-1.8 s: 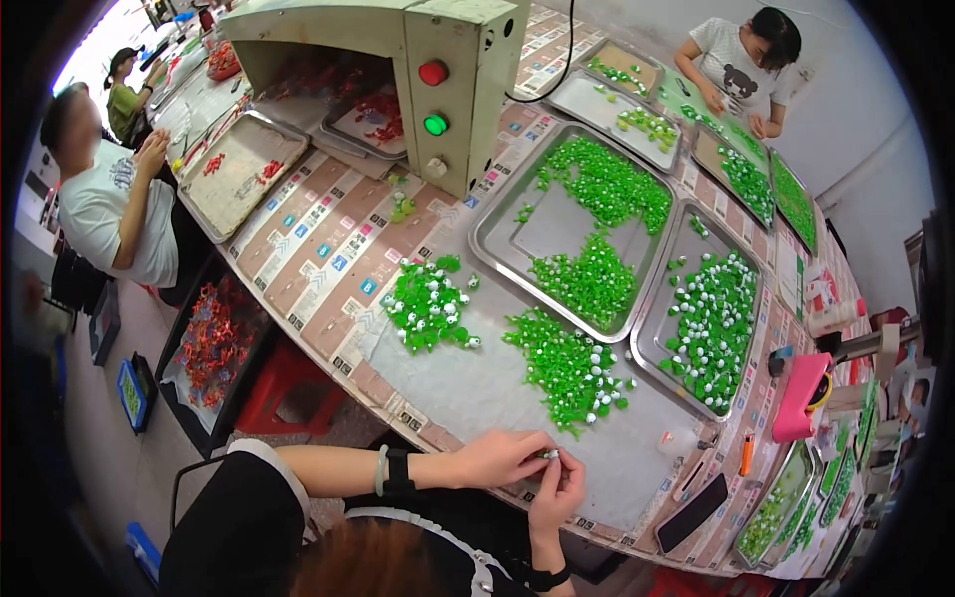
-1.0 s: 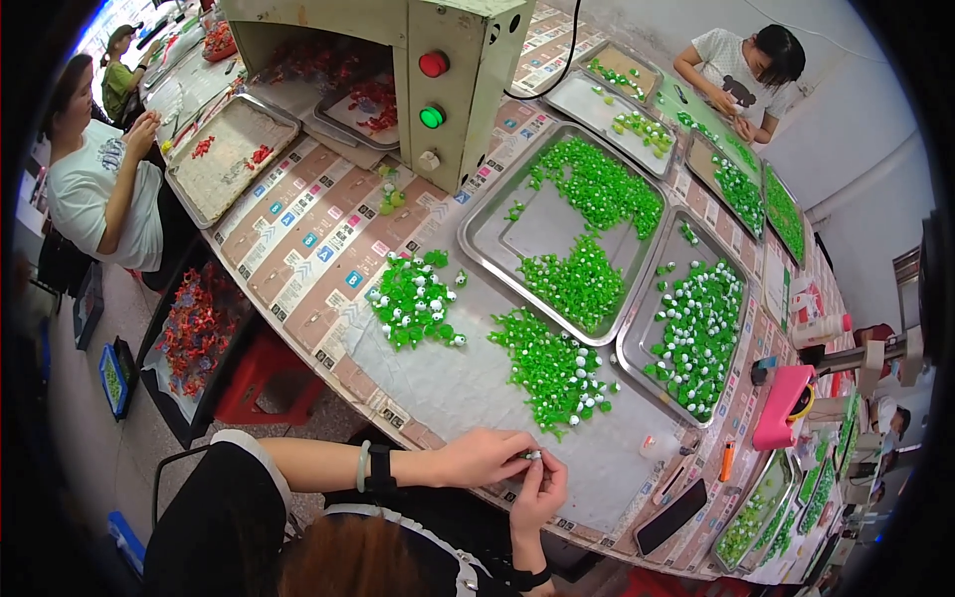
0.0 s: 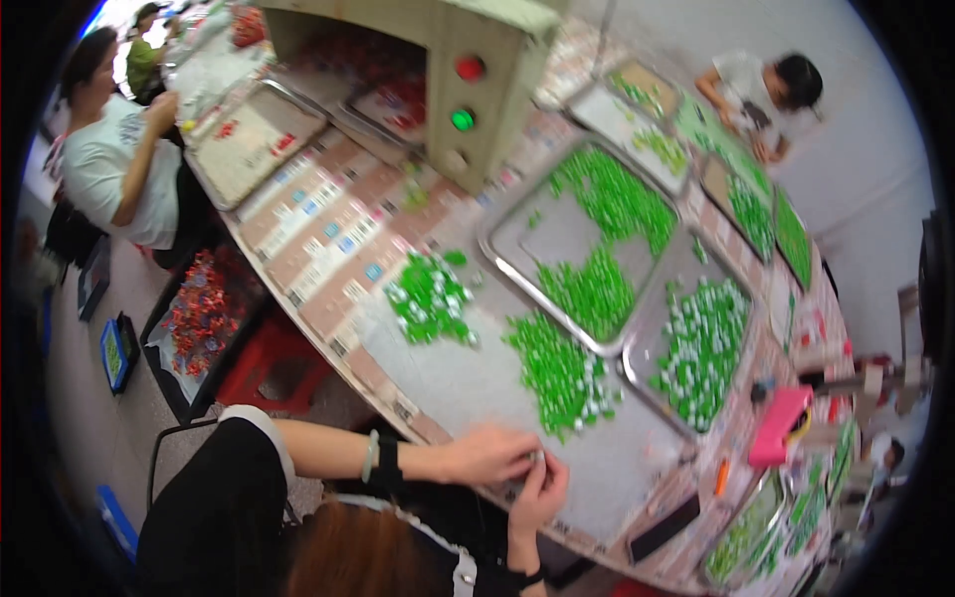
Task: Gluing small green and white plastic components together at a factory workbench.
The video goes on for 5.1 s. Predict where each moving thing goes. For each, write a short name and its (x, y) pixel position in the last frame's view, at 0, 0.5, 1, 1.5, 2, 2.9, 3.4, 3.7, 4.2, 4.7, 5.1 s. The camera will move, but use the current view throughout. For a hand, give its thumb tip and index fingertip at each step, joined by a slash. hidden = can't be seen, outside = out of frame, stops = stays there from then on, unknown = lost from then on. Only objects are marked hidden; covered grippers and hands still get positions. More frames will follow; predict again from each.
assembled green and white figurine: (536, 455) hidden hidden hidden hidden hidden (544, 461) (538, 455) (541, 461) (538, 476) (541, 470)
left hand: (533, 465)/(536, 453) (542, 475)/(537, 461) (542, 473)/(547, 463) (539, 447)/(544, 429) (530, 443)/(539, 426) (527, 457)/(531, 443) (533, 470)/(543, 456) (535, 465)/(544, 451) (532, 464)/(541, 453) (528, 468)/(535, 477) (527, 463)/(533, 478)
right hand: (544, 466)/(546, 457) (531, 444)/(532, 433) (548, 455)/(554, 443) (548, 447)/(554, 434) (534, 447)/(542, 437) (540, 460)/(538, 456) (547, 468)/(548, 459) (548, 463)/(551, 453) (546, 467)/(547, 456) (541, 484)/(542, 469) (555, 472)/(545, 461)

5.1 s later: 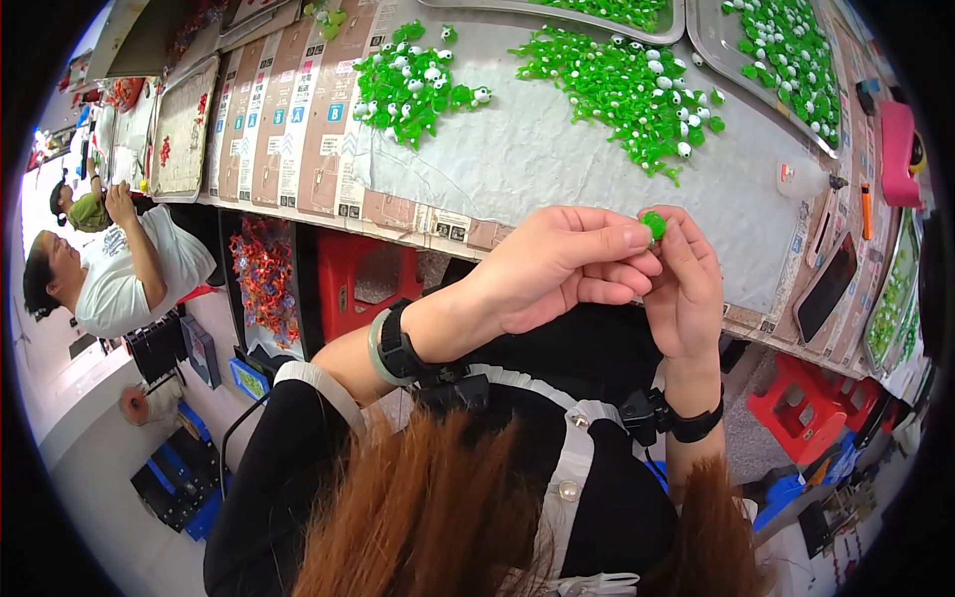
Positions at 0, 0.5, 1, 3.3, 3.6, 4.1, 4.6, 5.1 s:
assembled green and white figurine: (652, 225) (640, 206) (574, 179) hidden hidden hidden hidden hidden
left hand: (625, 222)/(645, 242) (626, 218)/(623, 202) (556, 192)/(554, 180) unknown
right hand: (672, 220)/(651, 209) (660, 214)/(646, 184) (618, 227)/(622, 185) unknown

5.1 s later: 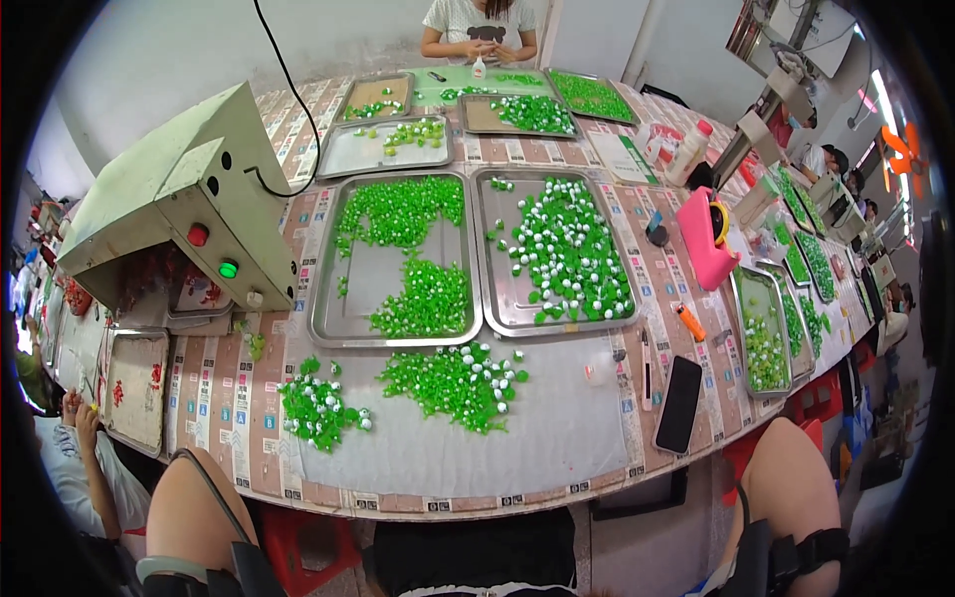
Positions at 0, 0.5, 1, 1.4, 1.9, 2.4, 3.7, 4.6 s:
translucent glue bottle: (598, 369) (598, 369) (598, 369) (598, 369) (611, 369) (514, 443) (523, 433) (521, 439)
small green figurine body: hidden hidden hidden hidden (435, 440) (451, 444) stops
left hand: (470, 462)/(478, 442) (448, 536)/(450, 522) (393, 431)/(391, 420) (391, 393)/(386, 386) (422, 439)/(434, 432) (438, 449)/(449, 443) (443, 451)/(457, 455) (445, 452)/(447, 442)
right hand: (655, 496)/(653, 474) (578, 557)/(555, 541) (566, 481)/(564, 464) (611, 375)/(651, 342) (596, 373)/(608, 347) (520, 462)/(528, 435) (540, 430)/(545, 422) (537, 448)/(555, 434)

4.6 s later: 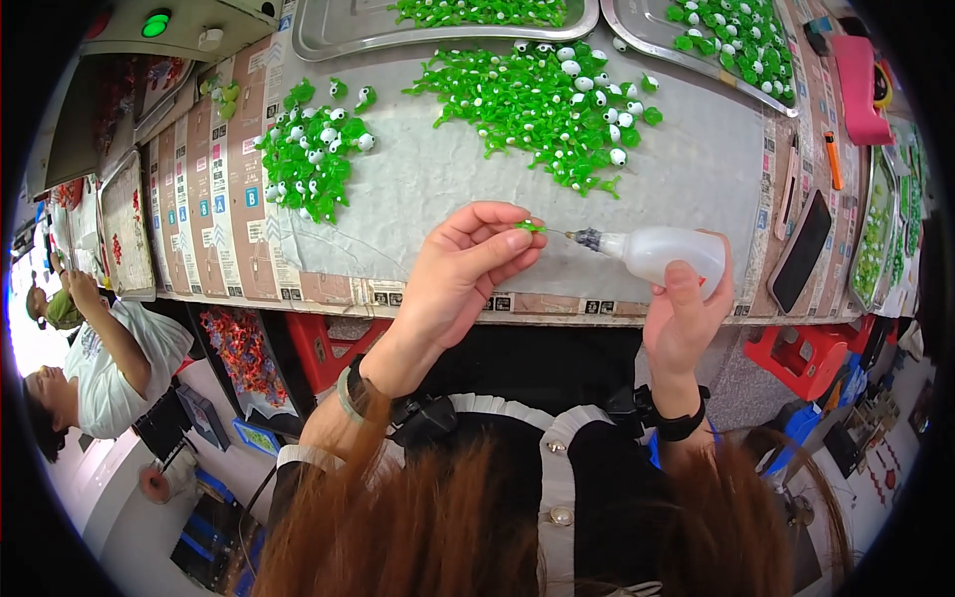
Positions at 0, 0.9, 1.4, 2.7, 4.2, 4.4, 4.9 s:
translucent glue bottle: (666, 255) (659, 263) (758, 168) (743, 156) stops
small green figurine body: (530, 227) (523, 221) (520, 218) (554, 248) (575, 268) (576, 283) (579, 291)
green and white figurine head: (618, 155) (618, 155) (618, 155) (589, 243) (590, 265) (591, 279) (592, 283)
right hand: (668, 266)/(691, 245) (650, 275)/(683, 256) (746, 181)/(768, 173) (605, 259)/(598, 225) (603, 275)/(602, 259) (604, 290)/(605, 275) (599, 301)/(606, 280)

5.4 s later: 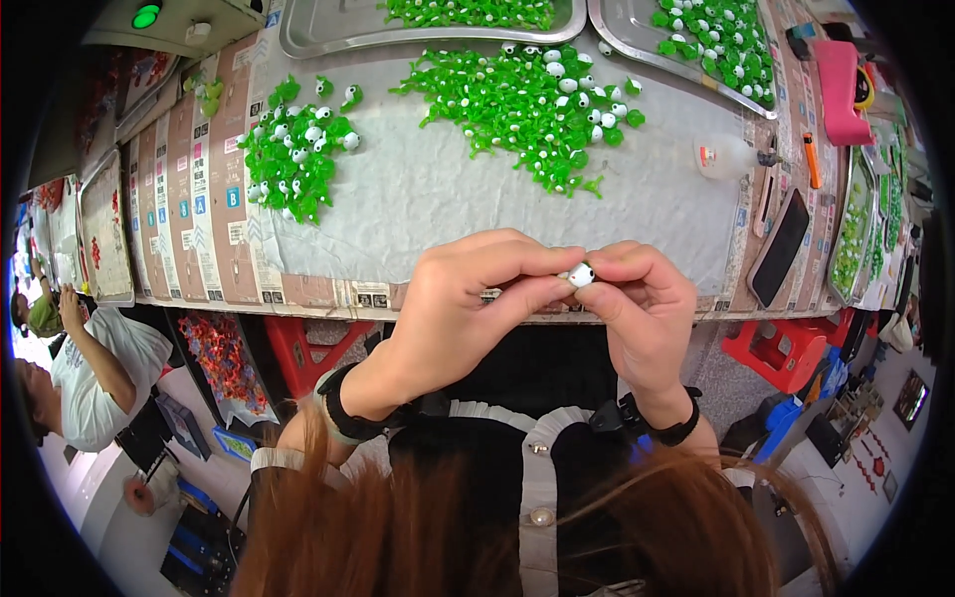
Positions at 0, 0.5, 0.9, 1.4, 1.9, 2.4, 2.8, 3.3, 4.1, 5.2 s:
small green figurine body: (566, 278) (568, 267) (570, 265) (571, 268) (575, 274) (579, 271) (576, 273) (578, 277) (582, 268) (578, 269)
left hand: (552, 291)/(569, 255) (563, 282)/(579, 245) (563, 276)/(574, 252) (566, 276)/(577, 262) (572, 284)/(580, 259) (572, 284)/(585, 258) (572, 286)/(583, 258) (572, 291)/(580, 258) (572, 285)/(587, 244) (566, 285)/(570, 255)
right hand: (588, 292)/(592, 269) (606, 266)/(599, 247) (609, 265)/(597, 242) (607, 273)/(597, 256) (608, 274)/(599, 253) (611, 274)/(604, 251) (609, 278)/(606, 258) (608, 282)/(605, 259) (615, 274)/(607, 244) (606, 285)/(608, 258)

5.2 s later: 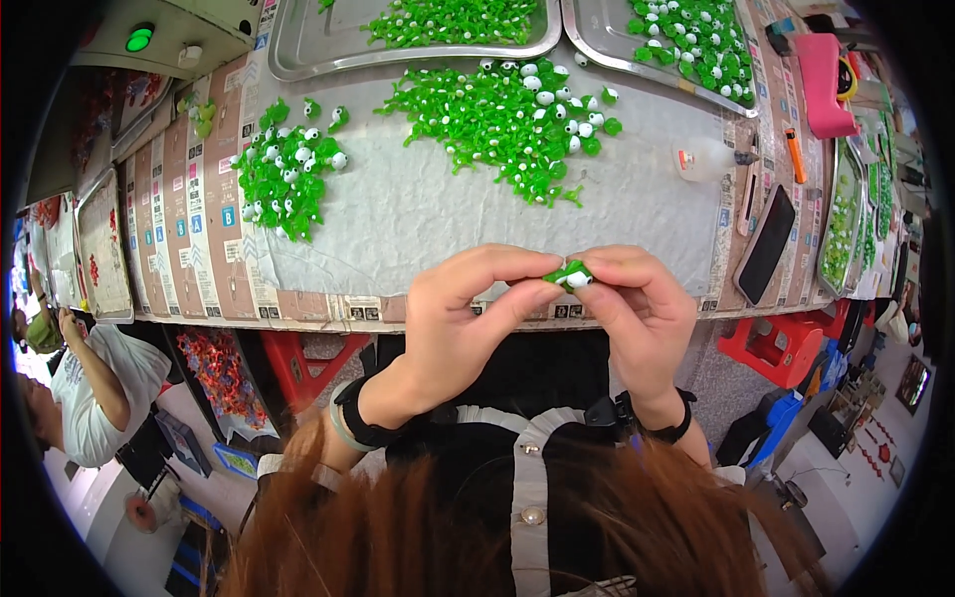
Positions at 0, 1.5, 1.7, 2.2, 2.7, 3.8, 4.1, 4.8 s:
small green figurine body: (557, 276) (558, 278) (555, 274) (541, 253) (553, 272) (568, 272) stops
green and white figurine head: (576, 275) (576, 273) (571, 271) (556, 251) (569, 270) (583, 260) (583, 263) (584, 274)
left hand: (545, 292)/(547, 263) (553, 291)/(561, 263) (548, 284)/(554, 260) (540, 261)/(548, 250) (547, 282)/(550, 263) (563, 293)/(561, 240) (564, 297)/(560, 251) (558, 286)/(558, 277)
right hand: (584, 290)/(585, 264) (592, 278)/(582, 263) (588, 275)/(578, 265) (573, 250)/(565, 251) (580, 272)/(579, 266) (600, 264)/(591, 240) (598, 268)/(589, 242) (596, 253)/(585, 262)

